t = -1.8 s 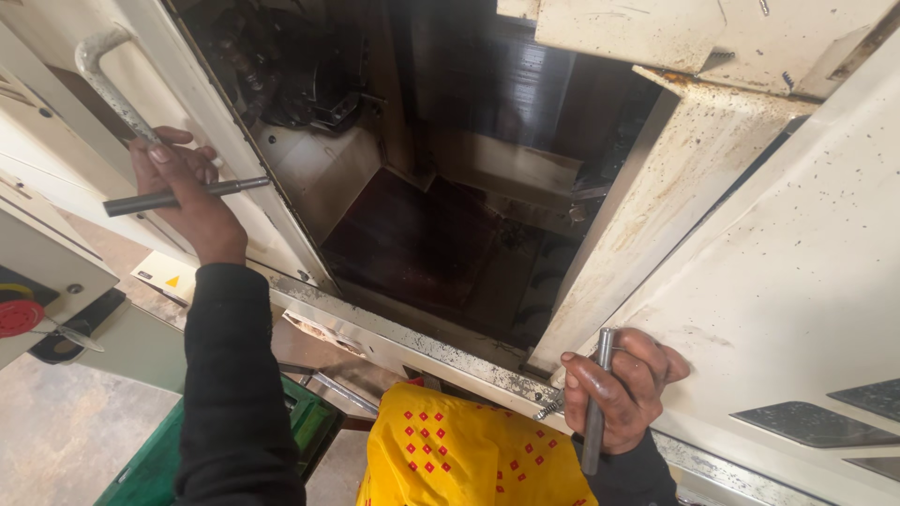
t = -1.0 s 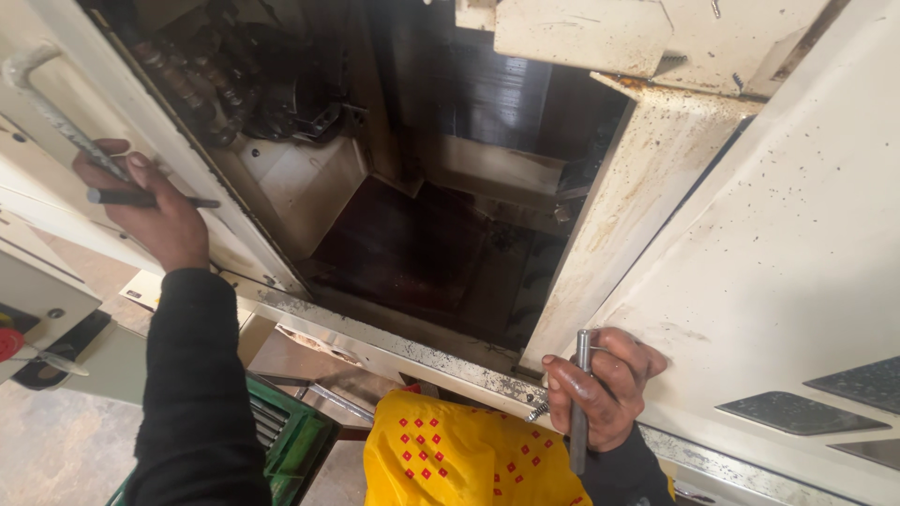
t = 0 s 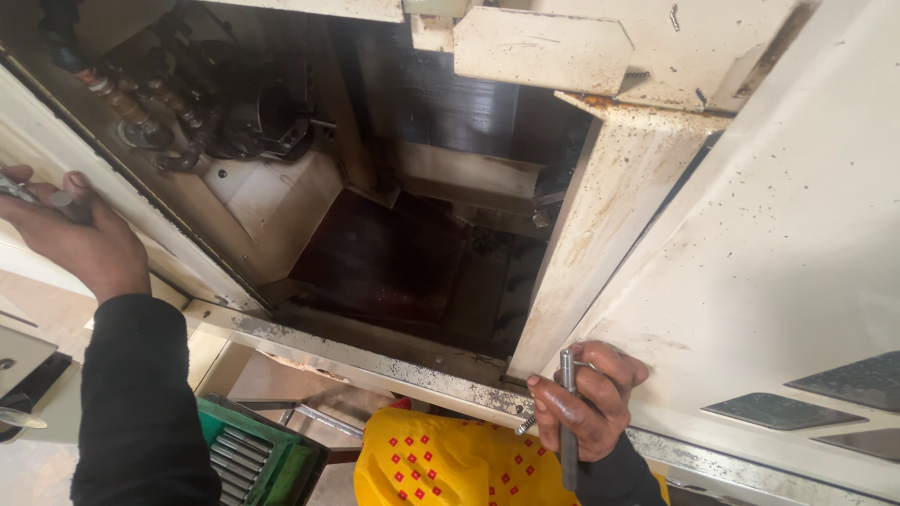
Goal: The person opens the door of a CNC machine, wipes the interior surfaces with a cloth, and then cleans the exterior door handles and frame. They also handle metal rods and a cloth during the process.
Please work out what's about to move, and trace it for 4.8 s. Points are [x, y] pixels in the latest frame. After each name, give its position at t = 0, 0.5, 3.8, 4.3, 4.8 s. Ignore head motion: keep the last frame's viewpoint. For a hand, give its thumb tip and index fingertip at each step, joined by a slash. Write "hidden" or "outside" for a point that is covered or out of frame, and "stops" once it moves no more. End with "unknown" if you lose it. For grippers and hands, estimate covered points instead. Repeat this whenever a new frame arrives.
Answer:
cream sliding machine door with long handle: [56, 169] [64, 171] hidden outside outside
cream sliding machine door with short handle: [766, 295] [766, 295] outside hidden hidden
steel rod with stepped tip: [65, 204] [67, 205] hidden [209, 264] hidden
steel rod with grooved tip: [568, 419] [568, 415] outside hidden hidden
right hand: [530, 385]/[534, 386] [530, 387]/[533, 384] outside [575, 373]/[576, 374] [459, 331]/[463, 325]

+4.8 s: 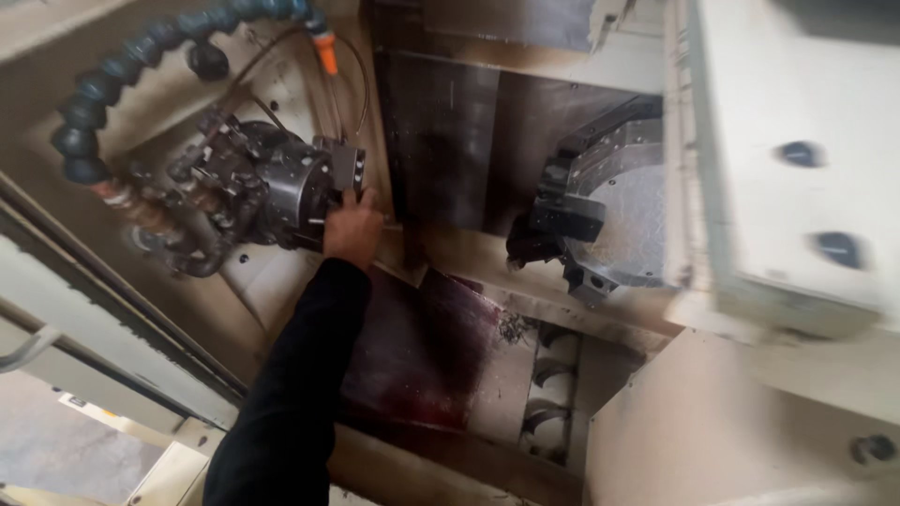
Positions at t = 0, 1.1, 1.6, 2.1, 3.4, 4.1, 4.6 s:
steel rod with stepped tip: hidden [352, 463] [356, 478] [356, 489] [340, 467] outside outside
steel rod with grooved tip: hidden [424, 267] [383, 214] hidden [371, 221] hidden hidden
machined steel rod: hidden [356, 449] [357, 448] [352, 452] [347, 453] outside outside
left hand: [372, 223]/[370, 225] [347, 470]/[361, 426] [357, 476]/[365, 432] [361, 473]/[362, 437] [342, 475]/[353, 433] outside outside
right hand: [511, 489]/[514, 478] [438, 270]/[474, 259] [395, 218]/[432, 209] [372, 230]/[405, 216] [392, 269]/[391, 274] outside outside

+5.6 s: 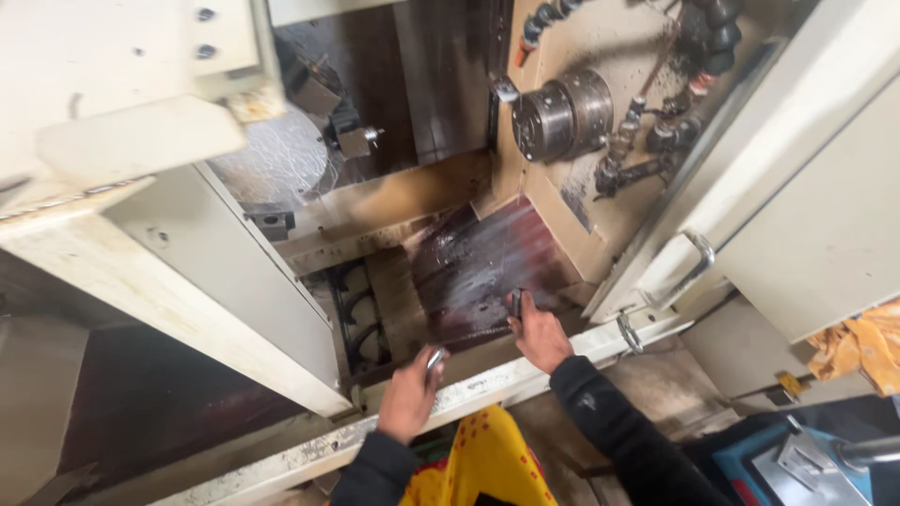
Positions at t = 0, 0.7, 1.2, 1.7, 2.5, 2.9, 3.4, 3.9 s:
steel rod with stepped tip: [516, 304] [505, 141] hidden hidden [512, 134] stops
machined steel rod: [432, 363] [437, 381] [434, 386] [432, 385] [437, 377] [439, 391] [446, 396] [446, 386]
machined steel rod: [439, 357] [435, 368] [433, 368] [431, 366] [435, 365] [439, 376] [442, 379] [439, 370]
left hand: [439, 368]/[440, 353] [437, 394]/[432, 368] [434, 402]/[426, 370] [432, 394]/[428, 372] [437, 388]/[431, 364] [432, 396]/[431, 371] [438, 401]/[439, 378] [439, 400]/[436, 372]
right hand: [510, 315]/[520, 288] [483, 164]/[456, 158] [524, 161]/[501, 142] [561, 157]/[510, 142] [498, 149]/[494, 155] [458, 139]/[450, 148] [393, 135]/[394, 135] [423, 137]/[429, 127]

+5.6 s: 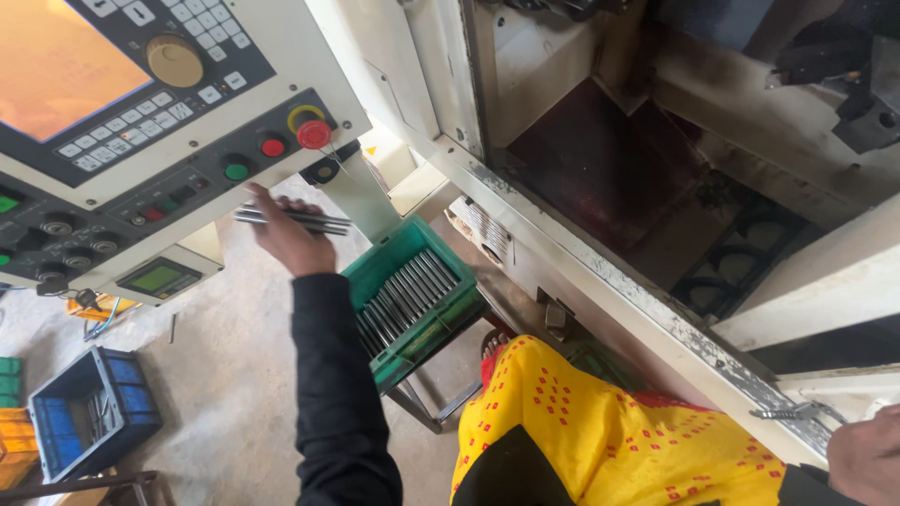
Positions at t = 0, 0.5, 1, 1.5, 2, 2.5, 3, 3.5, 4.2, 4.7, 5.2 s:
cream sliding machine door with long handle: [401, 63] [401, 63] outside outside [578, 67] [706, 135] [653, 190] stops
cream sliding machine door with short handle: hidden [845, 377] outside outside outside outside outside stops
machined steel rod: [291, 225] [321, 219] outside [462, 87] [607, 179] [797, 307] [605, 432] [663, 477] [634, 453] [661, 504] outside
machined steel rod: [297, 215] [326, 211] outside [474, 82] [622, 184] [819, 318] [618, 433] [686, 485] [654, 459] outside outside
left hand: [257, 188]/[275, 200] [304, 177]/[316, 185] outside [485, 87]/[476, 23] [627, 204]/[661, 161] [799, 328]/outside [601, 387]/[617, 381] [660, 448]/[707, 441] [637, 452]/[657, 420] outside/[697, 501] outside/[708, 489]

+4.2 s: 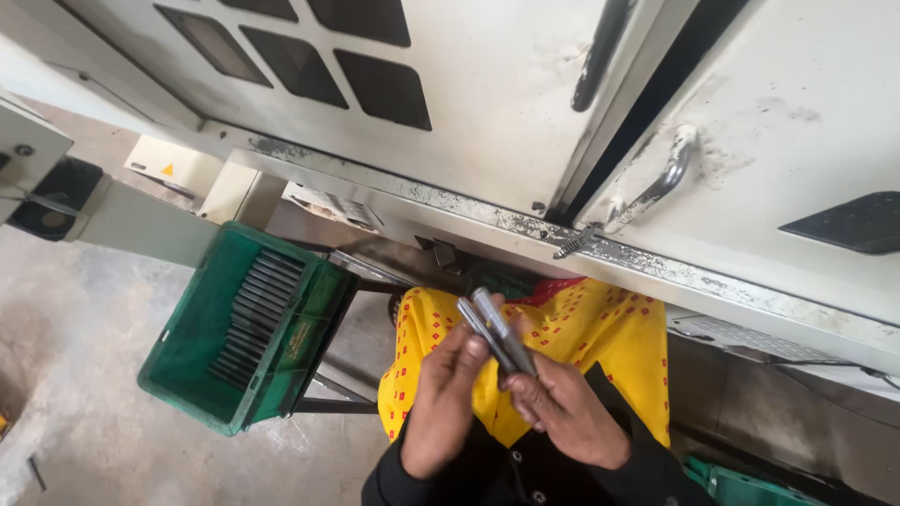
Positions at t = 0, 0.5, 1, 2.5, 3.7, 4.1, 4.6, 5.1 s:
machined steel rod: [487, 337] [518, 368] [522, 382] [473, 351] [491, 360] stops
machined steel rod: [503, 333] [536, 363] [544, 391] [488, 345] [503, 349] stops
left hand: [477, 337]/[490, 299] [526, 382]/[531, 351] [532, 391]/[523, 337] [454, 334]/[471, 320] [463, 328]/[488, 323] stops
right hand: [516, 376]/[512, 384] [519, 393]/[512, 389] [525, 372]/[521, 348] [504, 389]/[505, 340] [520, 394]/[511, 349] [533, 389]/[509, 350] [534, 398]/[511, 355] [540, 378]/[511, 358]

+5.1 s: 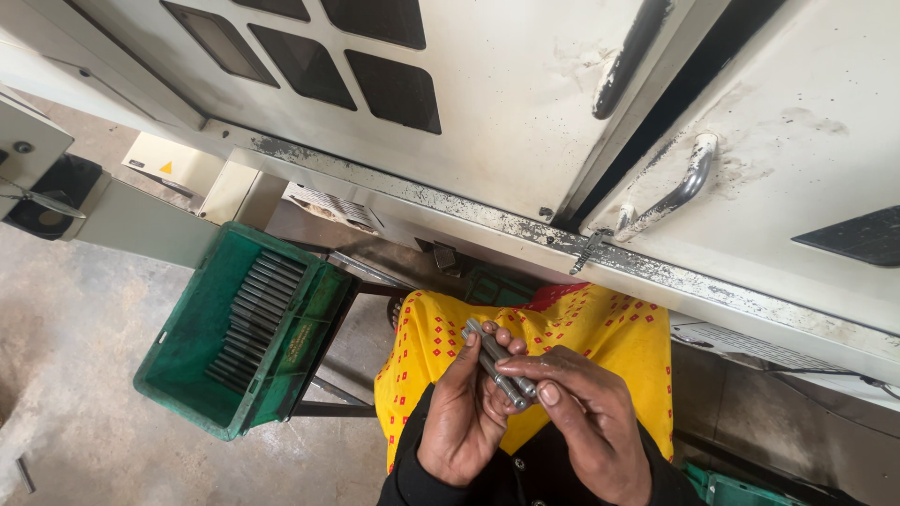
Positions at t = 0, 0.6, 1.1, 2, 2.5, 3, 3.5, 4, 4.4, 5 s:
machined steel rod: [495, 371] [358, 320] [245, 340] hidden hidden hidden hidden hidden hidden hidden
machined steel rod: [506, 360] [365, 308] [251, 330] hidden hidden hidden hidden hidden hidden hidden
orange cloth: hidden hidden hidden hidden outside outside [552, 359] [597, 382] [560, 375] [560, 394]
left hand: [466, 336]/[492, 333] [330, 305]/[350, 289] [220, 316]/[241, 314] [374, 273]/[380, 261] [460, 313]/[470, 296] [495, 332]/[501, 310] [593, 457]/[616, 437] outside/[641, 496] [567, 439]/[574, 475] [515, 390]/[533, 309]
right hand: [543, 387]/[514, 366] [599, 356]/[581, 332] [624, 343]/[606, 332] [628, 354]/[621, 336] outside outside [585, 423]/[561, 340] [594, 429]/[568, 383] [587, 448]/[567, 387] [577, 372]/[555, 352]

